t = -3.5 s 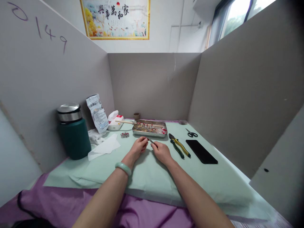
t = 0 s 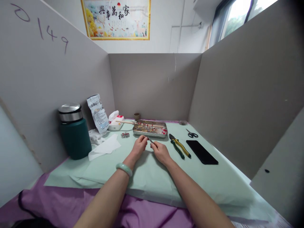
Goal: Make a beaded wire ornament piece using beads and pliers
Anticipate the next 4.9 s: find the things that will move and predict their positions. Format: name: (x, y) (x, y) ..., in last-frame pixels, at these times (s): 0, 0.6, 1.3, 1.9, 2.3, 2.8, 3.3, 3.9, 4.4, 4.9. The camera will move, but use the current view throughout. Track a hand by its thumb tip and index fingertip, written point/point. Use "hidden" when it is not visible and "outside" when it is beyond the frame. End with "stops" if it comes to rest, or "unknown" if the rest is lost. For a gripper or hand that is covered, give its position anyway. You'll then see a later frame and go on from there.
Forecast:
right hand: (152, 144)/(151, 149) (152, 144)/(152, 148) (153, 143)/(153, 148) (153, 145)/(153, 147) (153, 146)/(154, 147) (153, 146)/(155, 146) (153, 145)/(154, 150) (153, 144)/(153, 150) (154, 143)/(153, 149) (157, 140)/(156, 146)

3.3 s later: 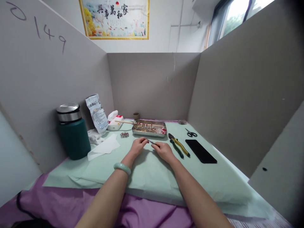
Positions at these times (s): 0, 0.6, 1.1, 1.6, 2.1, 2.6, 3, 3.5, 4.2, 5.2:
small black-handled pliers: (152, 142) (153, 143) (153, 141) (157, 139) (159, 138) (159, 138) (155, 140) (160, 136) (155, 145) (158, 148)
left hand: (148, 141)/(149, 143) (148, 139)/(149, 143) (150, 139)/(150, 143) (144, 137)/(151, 138) (147, 142)/(149, 138) (150, 143)/(152, 140) (151, 143)/(153, 143) (152, 143)/(151, 143) (150, 142)/(151, 141) (152, 142)/(149, 145)
right hand: (152, 145)/(153, 150) (152, 144)/(152, 149) (153, 143)/(153, 148) (156, 140)/(155, 146) (158, 139)/(157, 144) (157, 139)/(156, 145) (155, 142)/(154, 147) (156, 139)/(156, 141) (156, 146)/(156, 146) (192, 147)/(202, 145)

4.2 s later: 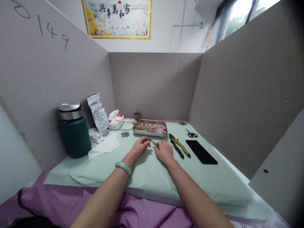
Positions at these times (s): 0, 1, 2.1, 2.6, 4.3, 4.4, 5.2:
small black-handled pliers: (156, 144) (159, 148) (159, 148) (159, 148) (159, 148) (157, 146) (168, 140)
right hand: (156, 146)/(157, 146) (193, 148)/(203, 146) (192, 149)/(202, 147) (153, 142)/(152, 143) (158, 140)/(157, 141) (158, 142)/(159, 143) (168, 135)/(167, 137)

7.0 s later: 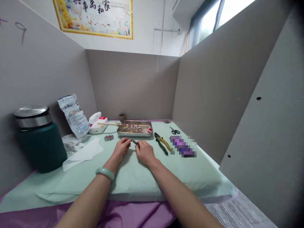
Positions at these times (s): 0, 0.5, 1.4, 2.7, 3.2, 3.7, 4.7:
small black-handled pliers: (136, 144) (133, 144) (147, 149) (147, 149) (147, 149) (147, 149) (141, 148)
right hand: (136, 146)/(136, 146) (136, 146)/(135, 146) (183, 146)/(177, 144) (135, 140)/(135, 142) (135, 141)/(135, 143) (135, 141)/(135, 142) (142, 151)/(143, 149)

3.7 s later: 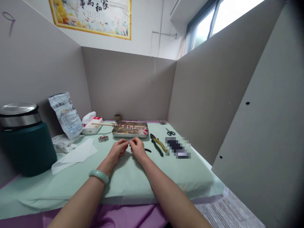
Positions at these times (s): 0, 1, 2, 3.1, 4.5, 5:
small black-handled pliers: (147, 150) (137, 150) (139, 152) stops
right hand: (130, 142)/(130, 143) (138, 152)/(139, 150) (188, 160)/(182, 154) (189, 161)/(184, 154) (191, 157)/(184, 152) (192, 159)/(185, 153)

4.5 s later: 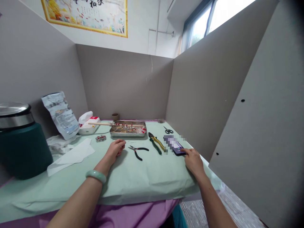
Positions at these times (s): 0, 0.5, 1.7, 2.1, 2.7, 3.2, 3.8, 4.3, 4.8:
small black-handled pliers: (137, 151) (137, 151) (137, 151) (137, 151) (137, 151) (135, 150) (142, 142) (131, 145) (128, 142)
right hand: (189, 155)/(182, 150) (189, 156)/(183, 151) (185, 145)/(179, 141) (182, 144)/(176, 141) (182, 142)/(176, 138) (132, 153)/(136, 149) (144, 138)/(141, 139) (132, 148)/(129, 146) (128, 145)/(127, 145)

